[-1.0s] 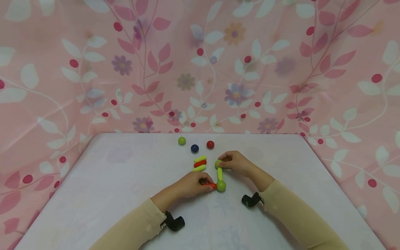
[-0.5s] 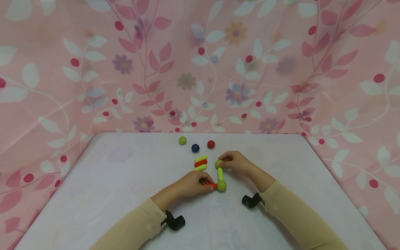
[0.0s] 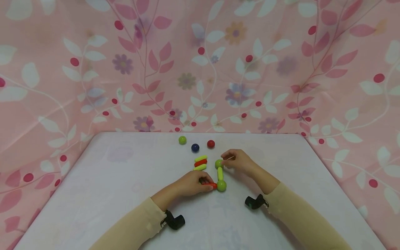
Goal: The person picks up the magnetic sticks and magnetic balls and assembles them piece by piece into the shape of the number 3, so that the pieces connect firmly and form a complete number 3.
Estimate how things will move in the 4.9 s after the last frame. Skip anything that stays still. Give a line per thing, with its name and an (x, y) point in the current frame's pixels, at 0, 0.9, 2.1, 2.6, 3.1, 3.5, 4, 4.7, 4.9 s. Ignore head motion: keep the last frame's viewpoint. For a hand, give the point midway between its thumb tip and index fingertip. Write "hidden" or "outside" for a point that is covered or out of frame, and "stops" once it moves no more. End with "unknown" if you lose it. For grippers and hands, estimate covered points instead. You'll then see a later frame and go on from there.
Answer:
yellow magnetic stick: (201, 158) (201, 158) (201, 158) (201, 158) (201, 158) (201, 158) (202, 154) (201, 150) (201, 150)
red magnetic stick: (201, 162) (201, 162) (201, 162) (201, 162) (201, 162) (201, 162) (205, 159) (203, 155) (203, 155)
left hand: (212, 187) (212, 188) (211, 187) (205, 174) (202, 169) (201, 168) (201, 165) stops
right hand: (220, 161) (221, 173) stops

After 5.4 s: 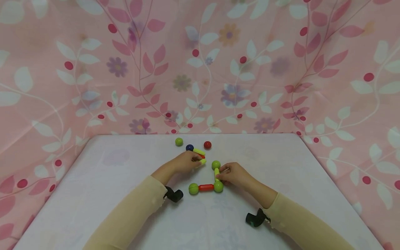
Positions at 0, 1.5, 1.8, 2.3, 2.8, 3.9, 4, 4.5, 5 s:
yellow magnetic stick: (202, 162) (215, 155) (215, 155) (214, 155) (215, 156) stops
left hand: (201, 163) (214, 153) (214, 155) (212, 154) (214, 155) (214, 156) (214, 156) (208, 149) (207, 142)

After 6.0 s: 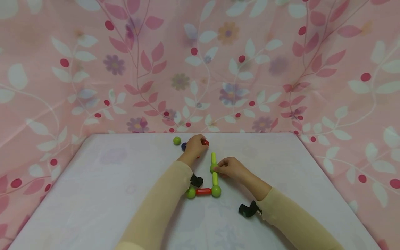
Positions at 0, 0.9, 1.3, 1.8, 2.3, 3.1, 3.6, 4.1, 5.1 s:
red magnetic ball: (206, 143) (212, 144) (213, 147) (213, 149) stops
left hand: (205, 143) (210, 143) (212, 146) (212, 148) (212, 149) (212, 149) (210, 148) (205, 146) (193, 147)
right hand: (214, 170) (214, 170) (215, 170) (214, 170) (214, 170) (215, 171) (214, 170) (215, 170) (218, 155)

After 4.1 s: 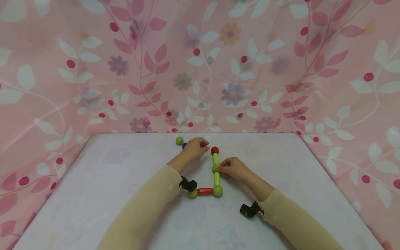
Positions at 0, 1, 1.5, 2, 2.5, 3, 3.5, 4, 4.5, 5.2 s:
red magnetic stick: hidden (197, 156) (197, 156) (197, 156) (197, 156) (197, 156) (196, 163) (207, 178) stops
left hand: (207, 146) (195, 147) (195, 147) (196, 150) (197, 151) (197, 151) (198, 154) (196, 154) (197, 155) (204, 154)
right hand: (217, 170) (220, 155) (215, 149) stops

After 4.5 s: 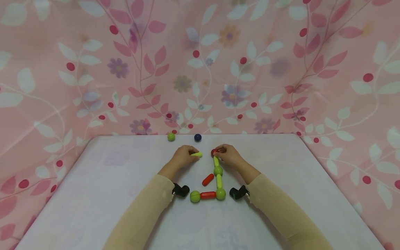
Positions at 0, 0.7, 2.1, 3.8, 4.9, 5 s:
yellow magnetic stick: (197, 154) (203, 154) (205, 153) stops
left hand: (197, 156) (204, 155) (206, 155) (198, 134) (195, 138) (194, 140)

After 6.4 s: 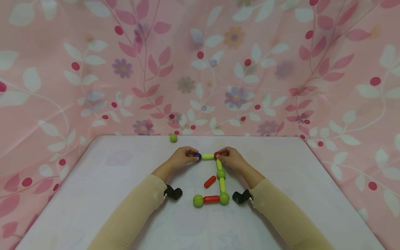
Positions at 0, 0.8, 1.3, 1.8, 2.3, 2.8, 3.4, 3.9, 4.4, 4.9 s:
red magnetic stick: (210, 182) (210, 182) (210, 182) (210, 182) (210, 182) (210, 181) (209, 180) (206, 174) (208, 171) (210, 171)
left hand: (197, 156) (197, 155) (195, 156) (197, 161) (205, 172) (209, 180) (206, 182) (203, 177) (205, 173) (207, 172)
right hand: (217, 155) (217, 155) (218, 155) (220, 157) (221, 163) (221, 171) stops

